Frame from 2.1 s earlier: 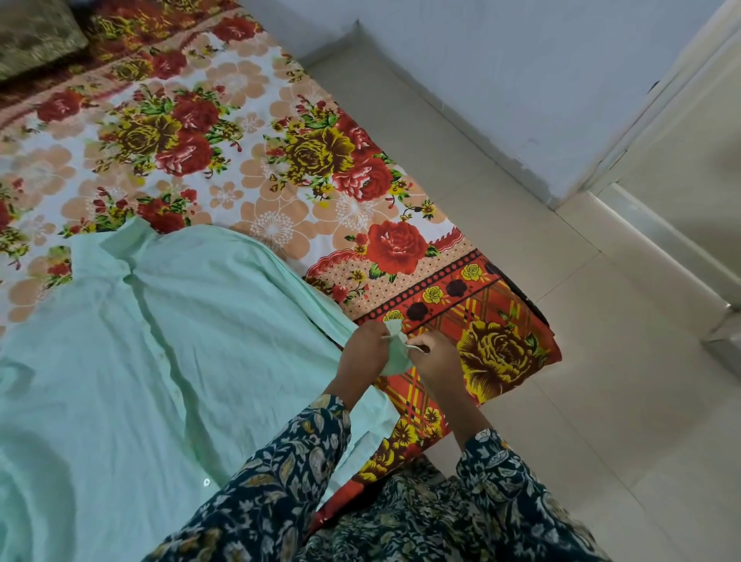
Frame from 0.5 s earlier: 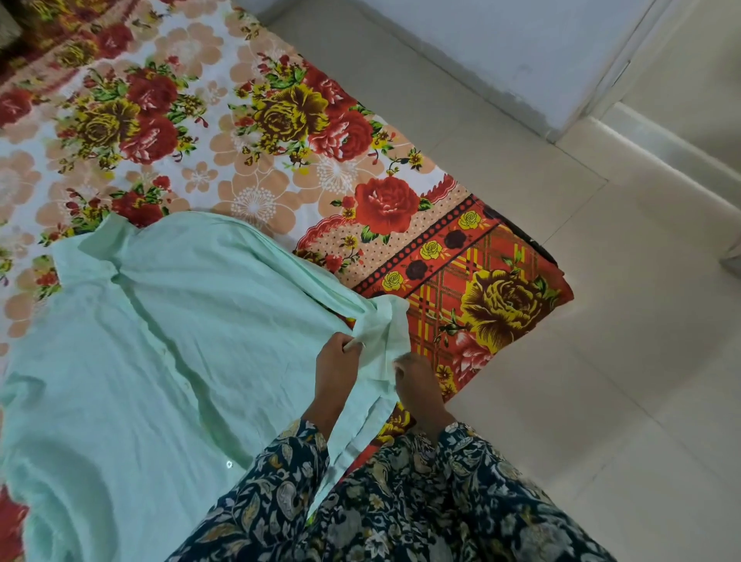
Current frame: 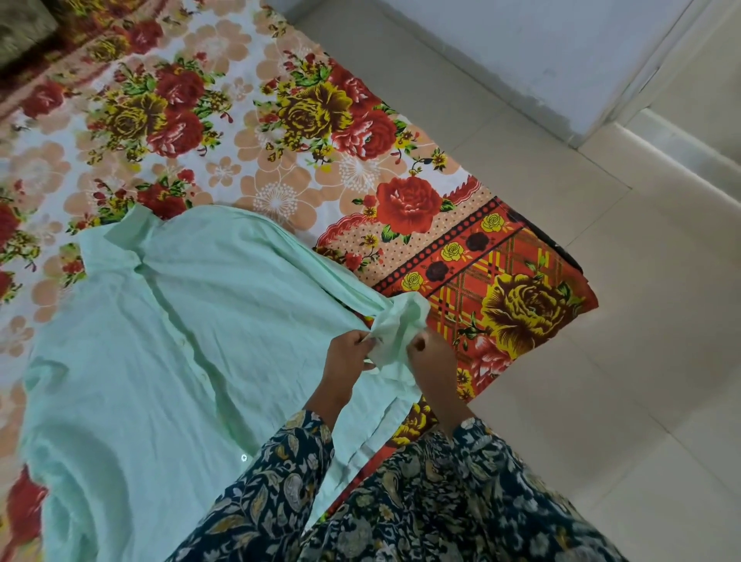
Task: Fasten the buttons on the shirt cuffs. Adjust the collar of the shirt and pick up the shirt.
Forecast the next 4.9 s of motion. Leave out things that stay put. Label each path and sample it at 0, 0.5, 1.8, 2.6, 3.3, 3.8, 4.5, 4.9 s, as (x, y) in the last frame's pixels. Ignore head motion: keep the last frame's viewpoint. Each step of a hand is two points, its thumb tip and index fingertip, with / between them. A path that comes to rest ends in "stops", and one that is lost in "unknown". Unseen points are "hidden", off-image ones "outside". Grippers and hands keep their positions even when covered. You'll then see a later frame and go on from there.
mint green button-up shirt: (191, 377) (185, 380) (194, 377) (192, 383) (298, 351) (298, 351) (278, 317) (271, 316)
black plastic hanger: hidden hidden hidden hidden hidden hidden (119, 247) (104, 249)
left hand: (371, 337)/(378, 342) (382, 323)/(392, 326) (416, 326)/(415, 333) (391, 319)/(395, 327) (90, 404)/(95, 407) (15, 288)/(34, 280) (86, 245)/(70, 255) (75, 257)/(73, 258)
right hand: (417, 347)/(412, 351) (405, 323)/(398, 322) (425, 320)/(430, 330) (451, 323)/(437, 317) (160, 377)/(143, 382) (90, 261)/(75, 263) (135, 218)/(160, 211) (143, 208)/(131, 212)

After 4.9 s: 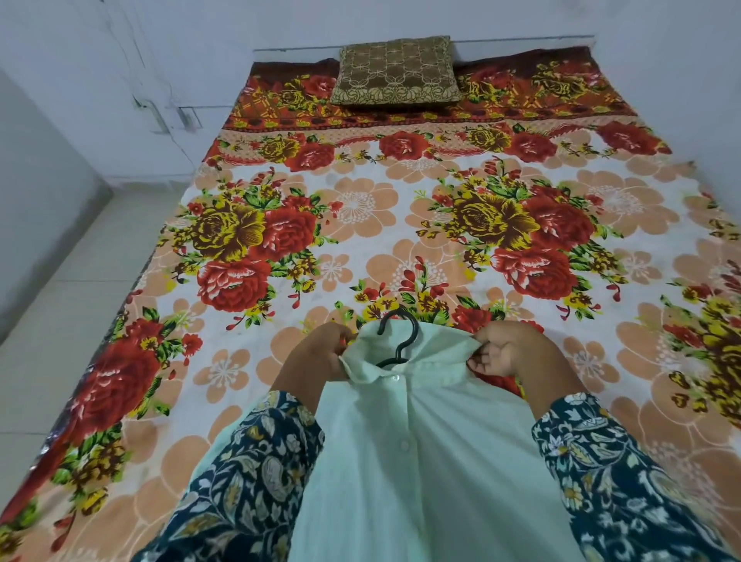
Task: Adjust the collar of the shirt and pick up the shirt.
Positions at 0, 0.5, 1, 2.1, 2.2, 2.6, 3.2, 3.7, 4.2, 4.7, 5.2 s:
mint green button-up shirt: (411, 469) (416, 474) (413, 494) (406, 509) (406, 509) (412, 500) (411, 501) (415, 482) (418, 488) (458, 456) outside
black plastic hanger: (395, 360) (408, 355) (405, 383) (403, 391) (403, 390) (403, 387) (400, 386) (410, 355) (426, 384) hidden hidden
left hand: (358, 343)/(357, 346) (345, 340)/(357, 344) (343, 361)/(357, 366) (348, 399)/(353, 396) (331, 395)/(322, 392) (369, 351)/(360, 350) (324, 385)/(325, 372) (331, 366)/(329, 359) (276, 402)/(270, 418) unknown
right hand: (472, 345)/(463, 347) (473, 358)/(458, 344) (468, 372)/(462, 371) (480, 411)/(479, 400) (483, 398)/(483, 391) (438, 363)/(441, 354) (463, 401)/(465, 392) (487, 380)/(488, 367) (562, 407)/(567, 407) unknown

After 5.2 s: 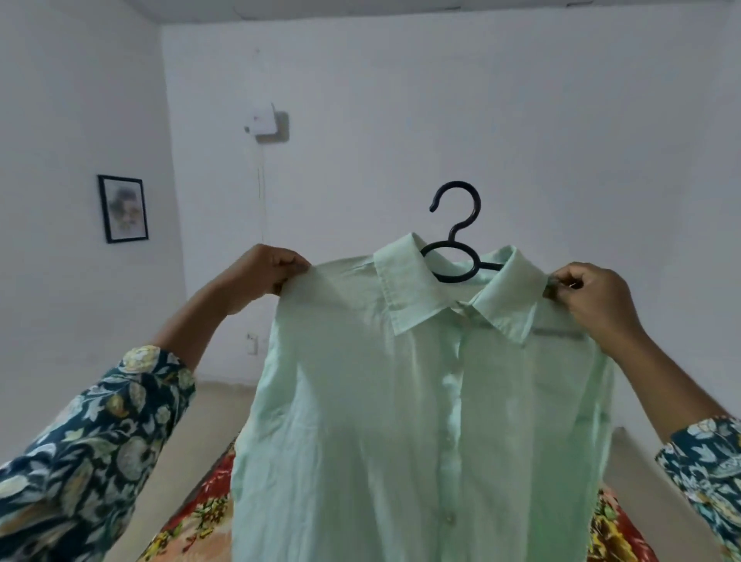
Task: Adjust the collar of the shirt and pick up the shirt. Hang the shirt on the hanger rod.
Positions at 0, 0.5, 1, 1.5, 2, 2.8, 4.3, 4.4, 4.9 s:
mint green button-up shirt: (428, 423) (434, 398) (411, 383) (424, 379) (435, 388) (457, 454) hidden hidden hidden
black plastic hanger: (449, 261) (442, 232) (425, 228) (430, 227) (436, 237) (491, 256) hidden hidden hidden
left hand: (303, 272)/(311, 278) (317, 256)/(312, 235) (329, 230)/(332, 236) (339, 232)/(342, 240) (349, 250)/(349, 260) (360, 256)/(371, 265) unknown
right hand: (545, 285)/(543, 282) (556, 260)/(551, 256) (557, 263)/(553, 260) (552, 264)/(548, 251) (533, 257)/(531, 246) (632, 280)/(619, 280) unknown

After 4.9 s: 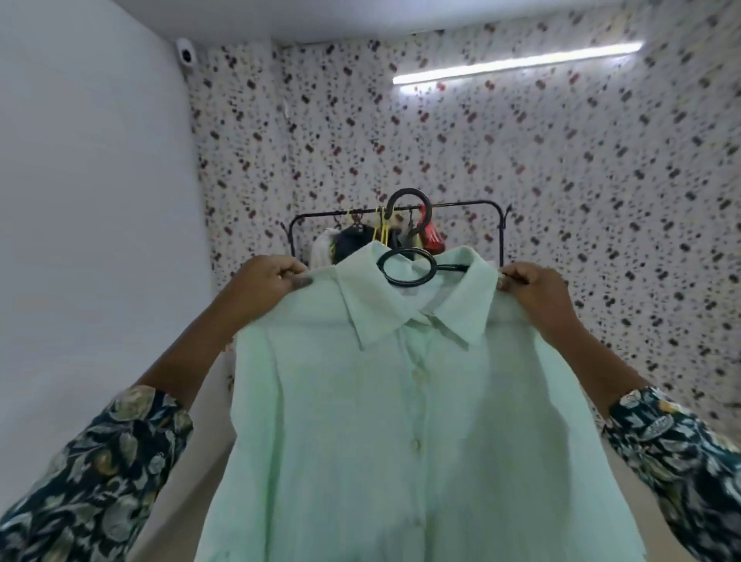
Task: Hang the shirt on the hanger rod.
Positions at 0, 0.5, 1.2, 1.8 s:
mint green button-up shirt: (415, 423) (445, 324) (450, 278) (452, 254)
black plastic hanger: (408, 267) (436, 253) (454, 233) (451, 213)
left hand: (313, 277)/(309, 282) (389, 271)/(388, 275) (426, 240)/(425, 242) (444, 221)/(445, 220)
right hand: (500, 277)/(494, 272) (489, 258)/(486, 260) (482, 238)/(483, 234) (472, 229)/(472, 228)

